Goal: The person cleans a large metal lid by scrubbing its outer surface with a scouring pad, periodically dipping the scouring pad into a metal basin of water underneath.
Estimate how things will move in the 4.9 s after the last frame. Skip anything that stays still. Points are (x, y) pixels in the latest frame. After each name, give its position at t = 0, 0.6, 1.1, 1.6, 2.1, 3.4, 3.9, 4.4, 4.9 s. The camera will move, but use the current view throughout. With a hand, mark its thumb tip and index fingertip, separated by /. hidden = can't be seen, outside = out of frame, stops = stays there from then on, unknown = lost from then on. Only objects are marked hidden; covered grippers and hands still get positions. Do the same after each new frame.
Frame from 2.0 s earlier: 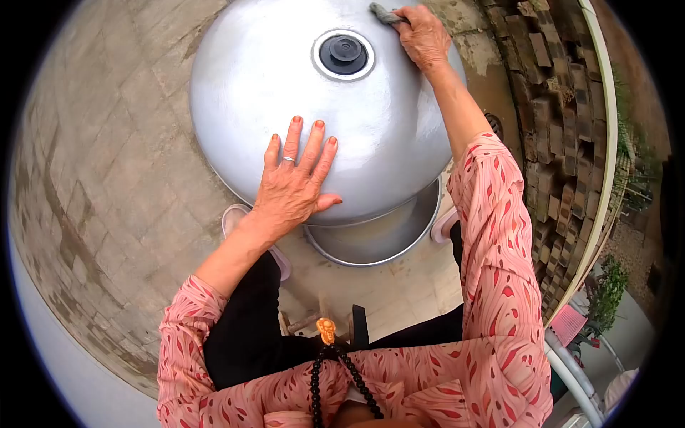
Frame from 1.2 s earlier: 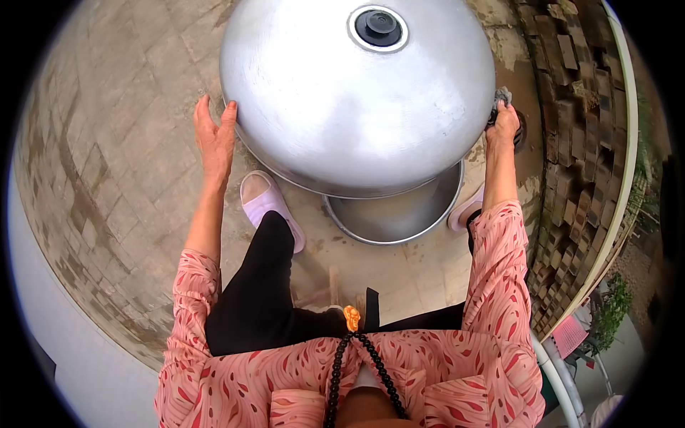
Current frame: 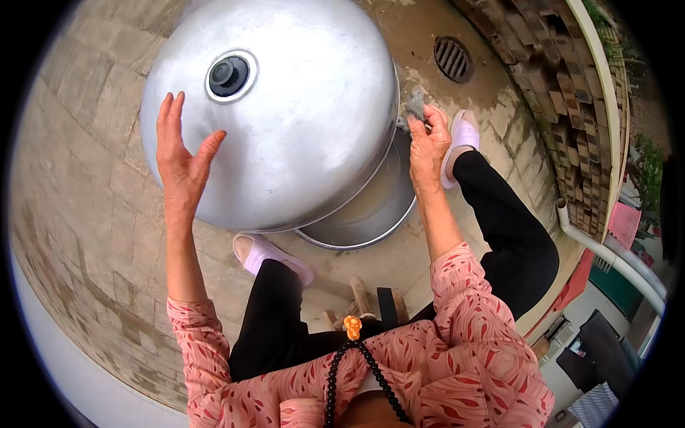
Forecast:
large domed metal lid with black knob: (270, 110) (279, 109) (278, 117) (279, 119) hidden (297, 124) (305, 124) (306, 126) (303, 135)
grey scouring pad: (414, 108) (352, 116) (341, 129) (389, 150) (388, 144) (388, 152) (387, 151) (382, 154) (358, 188)
left hand: (226, 133)/(182, 93) (290, 200)/(277, 125) (285, 201)/(273, 128) (285, 199)/(272, 126) unknown
right hand: (409, 116)/(415, 107) (374, 119)/(365, 111) (363, 129)/(354, 127) (384, 163)/(388, 153) (386, 155)/(390, 145) (392, 161)/(395, 152) (385, 161)/(387, 153) (387, 156)/(387, 151) (362, 191)/(363, 186)

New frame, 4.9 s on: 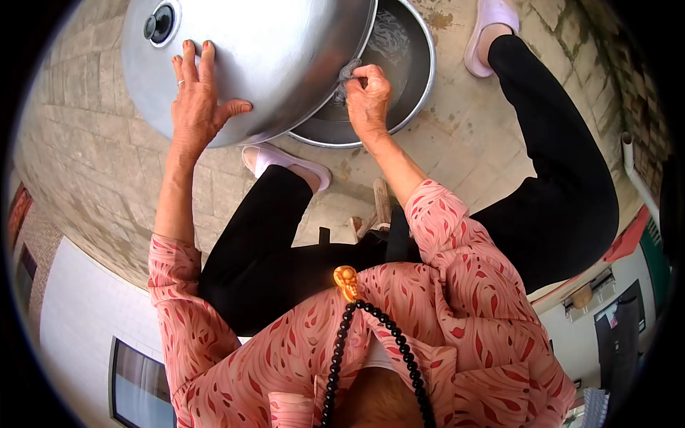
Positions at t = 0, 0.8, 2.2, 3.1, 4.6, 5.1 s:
large domed metal lid with black knob: (248, 37) (237, 42) (253, 11) (253, 4) (178, 41) (175, 41)
grey scouring pad: (348, 78) (337, 56) (372, 4) outside outside outside
left hand: (250, 105)/(210, 42) (255, 98)/(211, 34) (246, 102)/(215, 24) (246, 103)/(215, 24) (238, 114)/(205, 45) (238, 112)/(206, 44)
right hand: (354, 82)/(353, 75) (334, 58)/(341, 58) (367, 11)/(375, 4) outside outside outside

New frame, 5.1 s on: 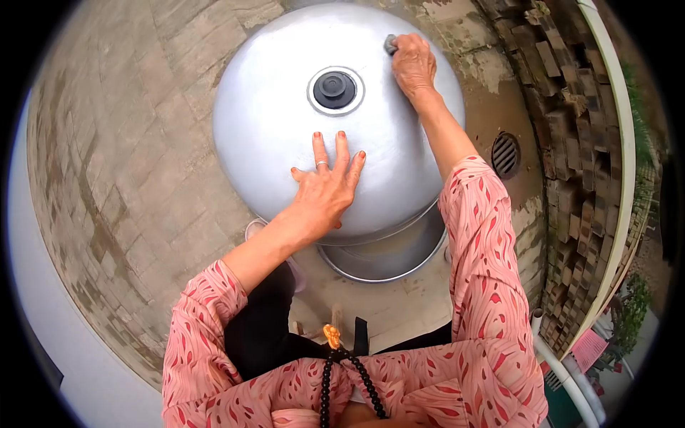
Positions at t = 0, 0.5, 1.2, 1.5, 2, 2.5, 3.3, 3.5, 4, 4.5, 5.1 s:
large domed metal lid with black knob: (338, 120) (346, 121) (349, 133) (339, 130) (334, 124) (342, 129) (375, 156) (373, 158) (375, 159) (376, 157) (378, 151)
grey scouring pad: (391, 45) (406, 113) (454, 144) (376, 118) (475, 108) (463, 149) (402, 220) (430, 212) (425, 214) (423, 209) (428, 208)
left hand: (331, 218)/(360, 155) (331, 220)/(361, 156) (330, 218)/(361, 156) (331, 217)/(359, 155) (226, 171)/(215, 168) (206, 151)/(222, 152) (326, 205)/(360, 142) (324, 205)/(360, 140) (326, 208)/(358, 139) stops
right hand: (399, 50)/(393, 48) (422, 119)/(416, 113) (450, 156)/(449, 148) (393, 126)/(389, 119) (472, 106)/(472, 102) (460, 153)/(461, 146) (397, 223)/(403, 215) (425, 218)/(432, 212) (419, 217)/(427, 210) (418, 217)/(428, 209) (422, 213)/(434, 204)

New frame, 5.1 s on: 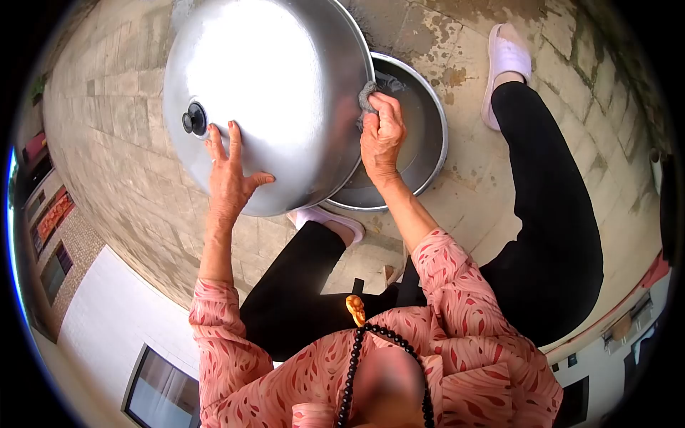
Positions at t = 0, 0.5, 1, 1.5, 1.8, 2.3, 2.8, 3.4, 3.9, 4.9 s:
large domed metal lid with black knob: (269, 102) (262, 96) (245, 100) (232, 111) (229, 110) (223, 116) (217, 119) (221, 115) (221, 133) (218, 135)
grey scouring pad: (367, 101) (280, 45) (236, 107) (230, 42) (206, 108) (208, 57) (214, 6) (189, 75) (237, 131) (244, 67)
left hand: (273, 181)/(232, 121) (270, 179)/(231, 120) (270, 180)/(231, 119) (268, 180)/(230, 124) (269, 180)/(232, 124) (267, 184)/(230, 126) (268, 183)/(229, 124) (270, 181)/(231, 124) (269, 176)/(228, 124) (274, 168)/(242, 141)
right hand: (369, 110)/(366, 93) (304, 45)/(292, 37) (247, 87)/(246, 92) (239, 46)/(237, 51) (216, 88)/(213, 91) (220, 49)/(215, 54) (216, 13)/(213, 17) (198, 60)/(196, 64) (252, 118)/(238, 119) (262, 64)/(243, 64)

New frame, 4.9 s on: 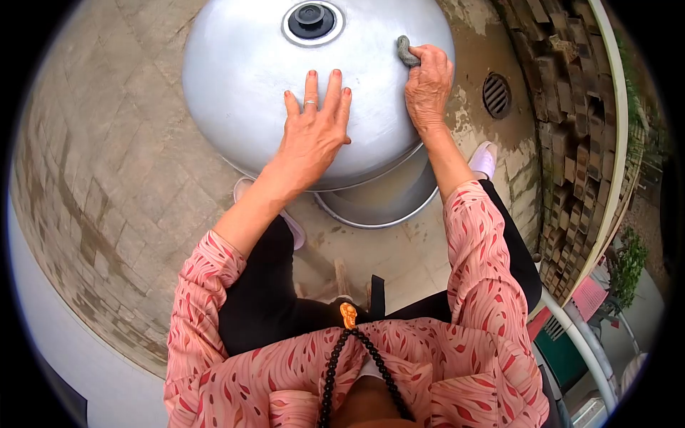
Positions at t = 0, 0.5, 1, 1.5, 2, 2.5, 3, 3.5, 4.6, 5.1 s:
large domed metal lid with black knob: (318, 64) (320, 77) (321, 90) (332, 69) (330, 56) (325, 56) (326, 52) (322, 53) (325, 50) (317, 66)
grey scouring pad: (406, 51) (406, 52) (406, 52) (406, 52) (374, 24) (347, 4) outside (420, 13) outside (455, 40)
left hand: (341, 139)/(346, 93) (360, 179)/(365, 127) (357, 178)/(360, 128) (337, 123)/(327, 62) (341, 130)/(321, 64) (343, 133)/(323, 66) (342, 134)/(321, 67) (345, 132)/(321, 66) (342, 135)/(320, 66) (312, 58)/(280, 19)
right hand: (420, 66)/(412, 51) (418, 65)/(410, 51) (420, 70)/(415, 54) (415, 68)/(410, 50) (400, 37)/(390, 23) (381, 12)/outside outside (435, 12)/(437, 2) outside (453, 36)/(449, 29)

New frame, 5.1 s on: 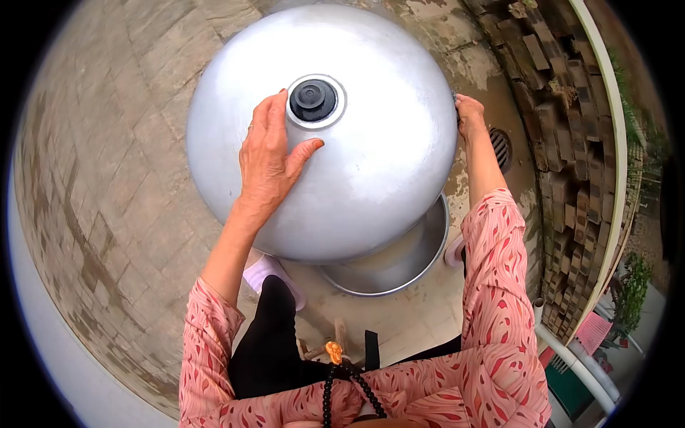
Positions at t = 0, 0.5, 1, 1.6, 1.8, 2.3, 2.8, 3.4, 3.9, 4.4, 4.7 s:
large domed metal lid with black knob: (321, 131) (327, 139) (354, 143) (356, 158) (351, 155) (349, 157) (351, 151) (351, 143) (344, 139) (333, 136) (329, 135)
grey scouring pad: (456, 102) (456, 137) (425, 226) (387, 241) (431, 213) (438, 202) (446, 175) (410, 132) (367, 108) (426, 68) (357, 66)
left hand: (314, 144)/(282, 100) (323, 119)/(314, 98) (321, 115)/(327, 94) (314, 213)/(285, 145) (306, 221)/(280, 144) (306, 221)/(281, 145) (306, 222)/(279, 145) (310, 223)/(281, 145) (318, 222)/(284, 148) stops
right hand: (455, 97)/(451, 90) (456, 143)/(456, 137) (422, 226)/(428, 221) (390, 240)/(399, 231) (426, 221)/(438, 214) (432, 206)/(438, 203) (440, 182)/(446, 179) (417, 146)/(414, 139) (384, 112)/(380, 111) (420, 75)/(412, 68) (375, 73)/(368, 69)

